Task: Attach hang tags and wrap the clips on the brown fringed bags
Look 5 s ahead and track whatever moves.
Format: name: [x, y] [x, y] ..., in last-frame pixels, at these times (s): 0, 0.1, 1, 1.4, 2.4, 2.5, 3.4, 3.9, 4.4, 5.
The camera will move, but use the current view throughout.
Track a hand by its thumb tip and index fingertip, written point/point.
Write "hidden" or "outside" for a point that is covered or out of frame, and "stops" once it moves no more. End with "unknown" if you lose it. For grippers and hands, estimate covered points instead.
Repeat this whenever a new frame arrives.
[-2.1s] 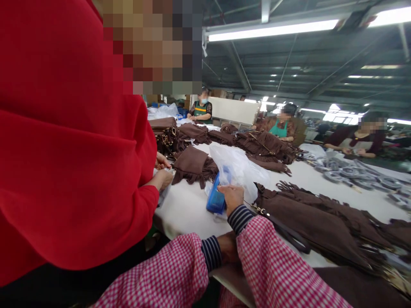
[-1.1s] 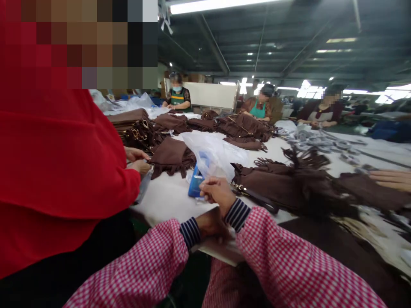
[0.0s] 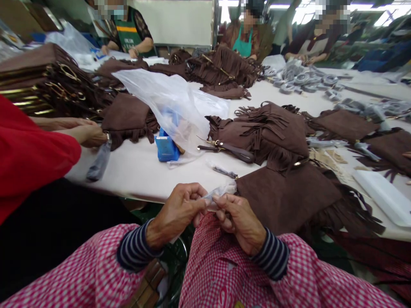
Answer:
brown fringed bag: [286, 197] [286, 197] [286, 197] [286, 197] [286, 197] [286, 197] [274, 207] [278, 194] [263, 192] [271, 193]
clear plastic strap sleeve: [218, 194] [218, 195] [223, 214] [221, 205] [228, 204] [223, 205] [225, 177] [226, 145] stops
left hand: [213, 201]/[211, 205] [214, 200]/[210, 205] [225, 217]/[221, 231] [211, 222]/[215, 217] unknown
right hand: [214, 195]/[218, 209] [215, 198]/[220, 210] [212, 202]/[215, 212] [227, 200]/[217, 219] [226, 203]/[218, 220] [228, 209]/[218, 220] [269, 192]/[265, 184] [327, 171]/[321, 172] [339, 163]/[333, 164] [359, 140]/[359, 141]

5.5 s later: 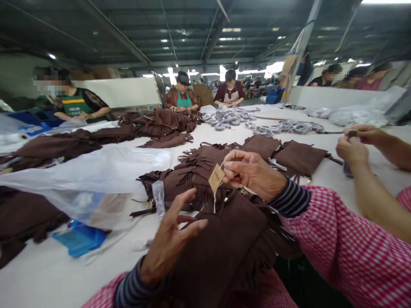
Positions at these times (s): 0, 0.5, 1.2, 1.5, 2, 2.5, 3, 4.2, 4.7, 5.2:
brown fringed bag: [222, 244] [214, 251] [188, 282] [190, 280] [187, 281] [217, 225] [181, 295] [194, 281] [193, 283] [185, 289]
kraft paper hang tag with string: [216, 178] [219, 197] [191, 246] [187, 243] [178, 245] [171, 246] [163, 248] [183, 246] [172, 241] [164, 238]
left hand: [202, 219]/[195, 194] [195, 242]/[196, 255] [151, 268]/[159, 268] [159, 265]/[167, 259] [160, 260]/[166, 260] [164, 257]/[168, 258] [145, 258]/[148, 264] [146, 254]/[145, 264] [141, 253]/[141, 261] [147, 263]/[152, 252]
right hand: [225, 163]/[228, 163] [215, 201]/[213, 200] [178, 254]/[181, 262] [177, 248]/[178, 251] [169, 252]/[174, 254] [176, 248]/[174, 250] [155, 255]/[152, 257] [183, 258]/[177, 243] [180, 240]/[180, 242] [155, 251]/[152, 256]

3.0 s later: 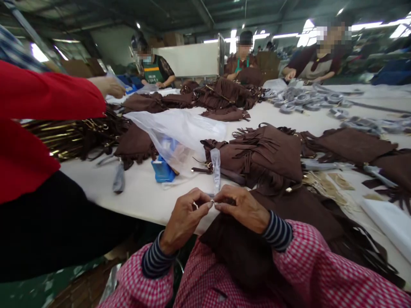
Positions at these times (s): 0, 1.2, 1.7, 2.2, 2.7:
brown fringed bag: [247, 244] [255, 240] [256, 241] [253, 242] [251, 240]
kraft paper hang tag with string: [225, 202] [240, 209] [231, 201] [227, 195] hidden
left hand: [212, 202]/[212, 207] [213, 200]/[210, 206] [209, 197]/[208, 203] [214, 206]/[219, 201] [214, 203]/[225, 190]
right hand: [217, 204]/[214, 204] [235, 218]/[231, 204] [236, 203]/[234, 205] [217, 201]/[215, 203] [220, 195]/[218, 196]

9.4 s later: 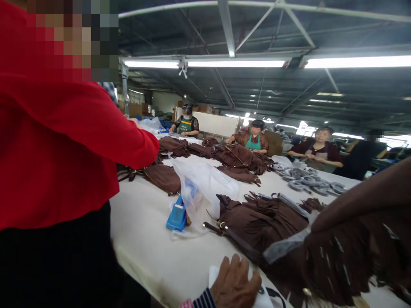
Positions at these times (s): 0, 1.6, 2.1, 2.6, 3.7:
white power bank: [241, 288] [238, 298] stops

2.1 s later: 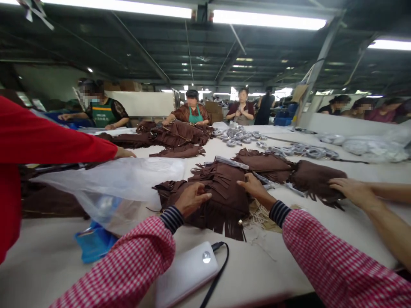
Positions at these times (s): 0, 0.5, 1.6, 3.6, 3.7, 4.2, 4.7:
brown fringed bag: hidden hidden [195, 185] [220, 170] [228, 163] [206, 193] [206, 188]
left hand: [212, 195]/[207, 190] [215, 183]/[212, 187] [178, 177]/[183, 174] [208, 167]/[202, 179] [210, 171]/[207, 181] [189, 214]/[190, 219] [189, 219]/[193, 218]

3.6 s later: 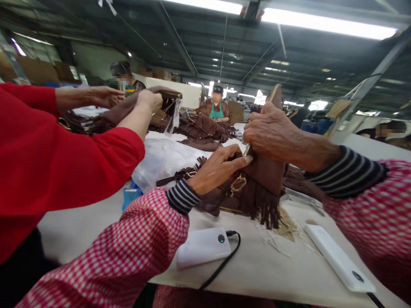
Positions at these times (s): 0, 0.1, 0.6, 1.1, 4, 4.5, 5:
brown fringed bag: [266, 163] [271, 159] [229, 184] [229, 181] hidden hidden [230, 185]
left hand: [252, 159]/[242, 168] [249, 163]/[242, 172] [211, 199]/[210, 204] [210, 203]/[211, 204] unknown

